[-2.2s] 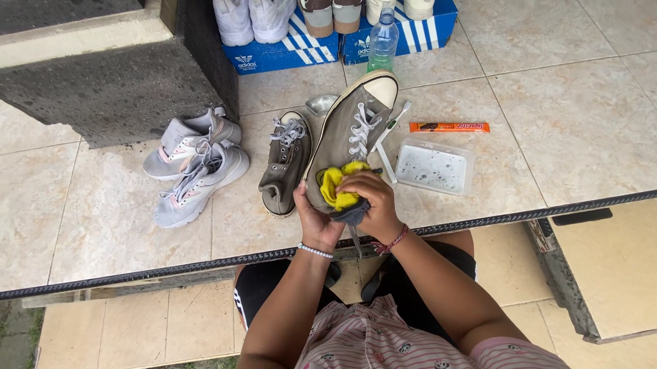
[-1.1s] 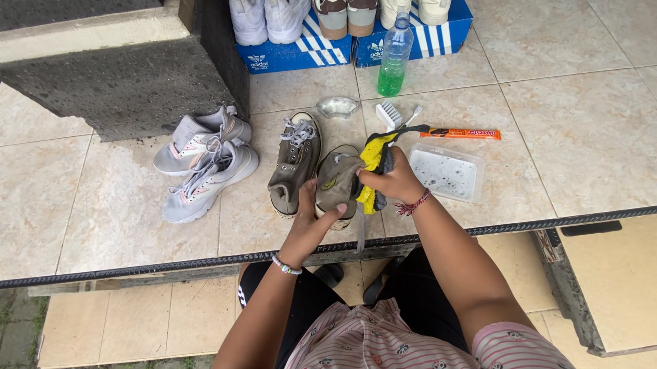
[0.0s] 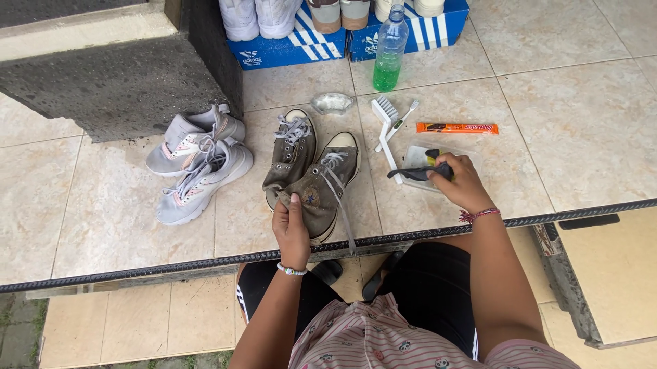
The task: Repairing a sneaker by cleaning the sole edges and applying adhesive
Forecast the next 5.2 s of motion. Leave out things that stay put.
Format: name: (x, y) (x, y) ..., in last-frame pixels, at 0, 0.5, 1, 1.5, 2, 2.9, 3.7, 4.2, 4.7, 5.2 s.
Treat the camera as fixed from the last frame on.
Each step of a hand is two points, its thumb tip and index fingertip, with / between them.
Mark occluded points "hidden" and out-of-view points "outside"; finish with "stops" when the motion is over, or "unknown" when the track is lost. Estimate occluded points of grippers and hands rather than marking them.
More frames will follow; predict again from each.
olive-gray canvas high-top sneaker: (323, 188) (328, 176) (324, 188) (309, 181) (312, 180) (337, 187) (339, 212) (337, 211) (337, 182) (329, 165)
yellow and gray cloth: (429, 169) (458, 159) (453, 149) (468, 145) (451, 148) (418, 139) (358, 177) (379, 178) (358, 209) (348, 187)
left hand: (289, 198)/(300, 205) (275, 197)/(286, 198) (275, 210)/(286, 208) (260, 209)/(269, 206) (256, 209)/(267, 206) (290, 199)/(301, 201) (307, 198)/(322, 195) (297, 203)/(313, 203) (288, 191)/(299, 190) (282, 185)/(295, 185)
right hand: (431, 177)/(436, 164) (465, 160)/(465, 149) (458, 147)/(455, 138) (441, 148)/(458, 138) (435, 149)/(444, 146) (404, 150)/(418, 129) (366, 179)/(350, 175) (393, 188)/(373, 177) (357, 220)/(354, 215) (346, 199)/(341, 195)

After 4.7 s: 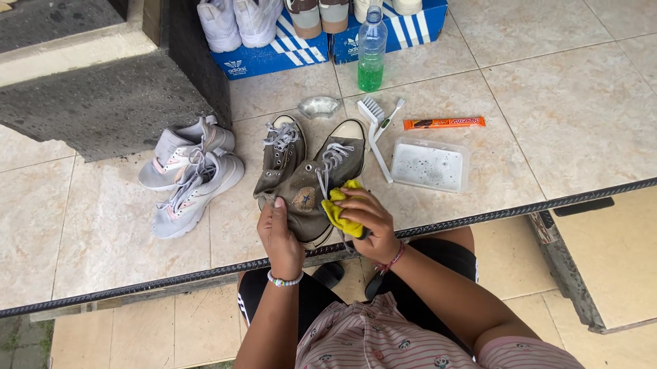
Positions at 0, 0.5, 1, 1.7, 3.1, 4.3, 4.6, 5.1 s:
olive-gray canvas high-top sneaker: (320, 184) (313, 168) (320, 193) (321, 195) (324, 185) (320, 187) (320, 186) (325, 182)
yellow and gray cloth: (343, 209) (333, 189) (329, 164) (313, 156) (305, 218) (326, 146) (329, 146) (326, 141)
left hand: (272, 197)/(284, 195) (269, 191)/(282, 190) (286, 210)/(298, 218) (339, 222)/(344, 220) (309, 243)/(273, 212) (325, 218)/(320, 202) (323, 214)/(319, 204) (339, 218)/(335, 184)
right hand: (342, 220)/(339, 216) (332, 200)/(327, 196) (338, 181)/(322, 165) (321, 170)/(305, 160) (305, 246)/(300, 248) (333, 165)/(323, 157) (335, 168)/(324, 156) (335, 157)/(330, 135)

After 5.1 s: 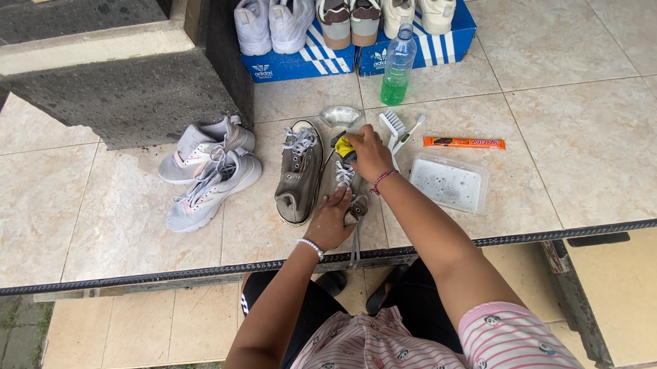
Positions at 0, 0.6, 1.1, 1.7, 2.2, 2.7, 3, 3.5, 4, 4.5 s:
olive-gray canvas high-top sneaker: (342, 187) (332, 193) (335, 194) (327, 184) (343, 193) (348, 192) stops
yellow and gray cloth: (345, 147) (352, 154) (358, 222) (341, 250) (360, 188) (453, 178) (462, 167) (440, 169) (440, 174) (444, 170)
left hand: (353, 224)/(351, 189) (315, 198)/(319, 187) (309, 199)/(313, 189) (298, 191)/(298, 186) (316, 189)/(316, 181) (326, 202)/(328, 192) (326, 204)/(327, 193) (326, 205)/(329, 194) stops
right hand: (352, 164)/(350, 141) (359, 174)/(353, 153) (347, 220)/(352, 208) (351, 264)/(335, 253) (361, 207)/(354, 194) (481, 153)/(467, 171) (488, 141)/(473, 158) (443, 166)/(434, 150) (439, 191)/(436, 172) (458, 162)/(448, 160)

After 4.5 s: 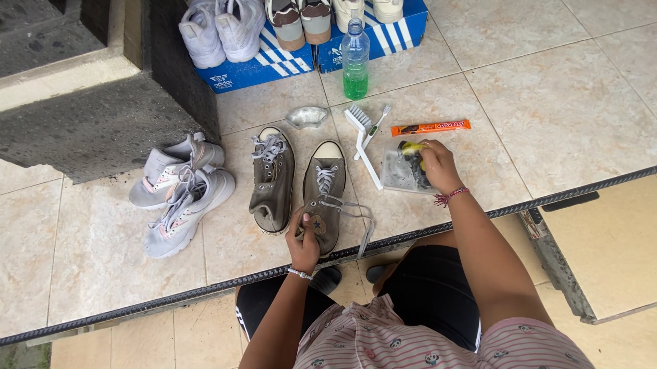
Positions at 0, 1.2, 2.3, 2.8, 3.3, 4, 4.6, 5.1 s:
yellow and gray cloth: (415, 162) (410, 153) (420, 159) (424, 157) (415, 158) (414, 160) (416, 151) (422, 137)
right hand: (426, 153)/(417, 152) (413, 165)/(415, 145) (442, 147)/(422, 134) (421, 151)/(429, 140) (416, 129)/(422, 145) (407, 148)/(405, 141) (433, 135)/(403, 129) (418, 144)/(416, 120)

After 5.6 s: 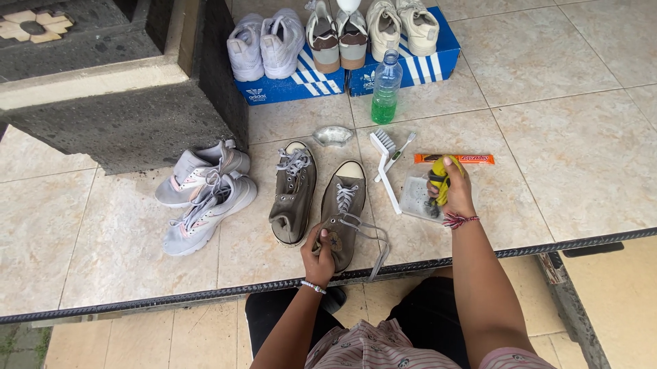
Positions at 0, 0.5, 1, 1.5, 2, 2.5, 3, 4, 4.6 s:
yellow and gray cloth: (440, 181) (454, 177) (445, 156) (456, 169) (469, 169) (454, 186) (446, 185) (453, 181) (453, 185)
left hand: (319, 230)/(329, 223) (318, 231)/(328, 224) (319, 231)/(329, 225) (318, 230)/(330, 225) (320, 231)/(331, 226) (321, 233)/(328, 225) (456, 216)/(397, 159) (471, 163)/(474, 179) (438, 152)/(452, 174)
right hand: (445, 158)/(439, 165) (456, 160)/(466, 164) (444, 159)/(445, 151) (457, 167)/(441, 163) (463, 174)/(456, 175) (443, 175)/(436, 166) (443, 168)/(433, 148) (446, 169)/(449, 161) (458, 170)/(458, 165)

